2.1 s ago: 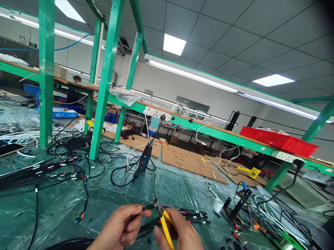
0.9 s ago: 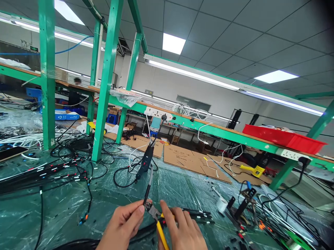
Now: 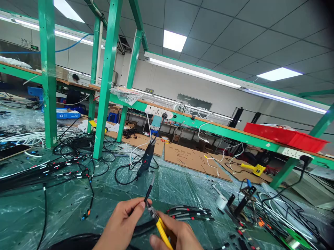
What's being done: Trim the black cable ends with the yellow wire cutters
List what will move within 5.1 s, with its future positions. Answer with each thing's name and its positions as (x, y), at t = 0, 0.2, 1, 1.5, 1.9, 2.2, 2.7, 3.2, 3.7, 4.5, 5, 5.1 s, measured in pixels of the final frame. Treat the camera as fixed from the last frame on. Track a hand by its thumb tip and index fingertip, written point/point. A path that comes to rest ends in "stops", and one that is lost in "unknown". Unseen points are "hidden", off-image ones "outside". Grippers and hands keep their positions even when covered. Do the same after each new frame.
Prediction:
yellow wire cutters: (163, 224) (164, 225) (166, 220) (166, 221) (165, 221) (164, 221) (163, 221) (163, 223) (165, 224) (164, 232) (163, 224) (163, 223)
black cable with gray end: (148, 193) (149, 195) (156, 204) (157, 205) (155, 204) (154, 204) (153, 203) (153, 202) (154, 209) (154, 213) (153, 202) (153, 202)
left hand: (149, 201)/(155, 208) (148, 199)/(150, 212) (152, 209)/(153, 223) (155, 208)/(155, 225) (155, 205)/(154, 223) (152, 198)/(137, 217) (149, 198)/(138, 216) (149, 202)/(136, 217) (152, 206)/(136, 222) (152, 206)/(149, 224) (149, 201)/(134, 222) (148, 200)/(133, 222)

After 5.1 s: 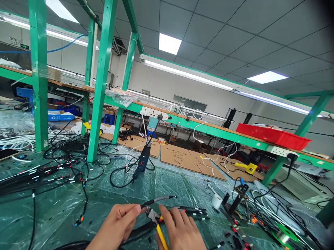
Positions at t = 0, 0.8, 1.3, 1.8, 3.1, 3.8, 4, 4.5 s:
black cable with gray end: (148, 203) (147, 200) (150, 209) (148, 205) (145, 198) (143, 196) stops
left hand: (142, 202)/(127, 225) (145, 208)/(144, 226) (147, 211)/(142, 236) (144, 203)/(131, 223) (145, 202)/(145, 215) (145, 208)/(152, 208) (145, 211)/(152, 208) (144, 210)/(150, 216)
right hand: (166, 235)/(159, 206) (165, 234)/(160, 205) (166, 236)/(159, 209) (155, 244)/(155, 234) (162, 233)/(157, 207) (162, 229)/(158, 202) (161, 228)/(158, 202) (157, 234)/(154, 208)

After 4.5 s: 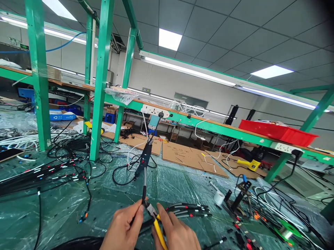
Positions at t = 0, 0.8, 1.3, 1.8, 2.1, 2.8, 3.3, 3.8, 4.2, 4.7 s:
yellow wire cutters: (156, 220) (162, 219) (161, 224) (163, 225) (164, 227) (155, 226) (154, 229) (156, 228) stops
black cable with gray end: (144, 194) (149, 206) (151, 201) (152, 208) (152, 204) (147, 203) (144, 206) (143, 205) (143, 210) (143, 213)
left hand: (147, 207)/(153, 213) (147, 208)/(133, 227) (151, 206)/(148, 228) (153, 207)/(148, 229) (152, 205)/(153, 224) (148, 196)/(148, 210) (148, 196)/(146, 213) (147, 195)/(145, 216) stops
right hand: (160, 230)/(156, 205) (168, 228)/(160, 203) (160, 237)/(160, 225) (163, 237)/(162, 229) (154, 234)/(158, 248) (148, 229)/(141, 242) (143, 235)/outside unknown

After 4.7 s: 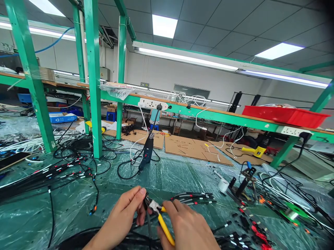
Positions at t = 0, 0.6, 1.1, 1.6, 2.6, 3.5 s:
yellow wire cutters: (160, 215) (161, 216) (161, 220) (160, 216) (161, 218) (160, 223)
right hand: (166, 228)/(161, 213) (167, 227)/(162, 211) (161, 234)/(164, 235) (164, 231)/(161, 211) (158, 232)/(162, 236) (152, 232)/(156, 242)

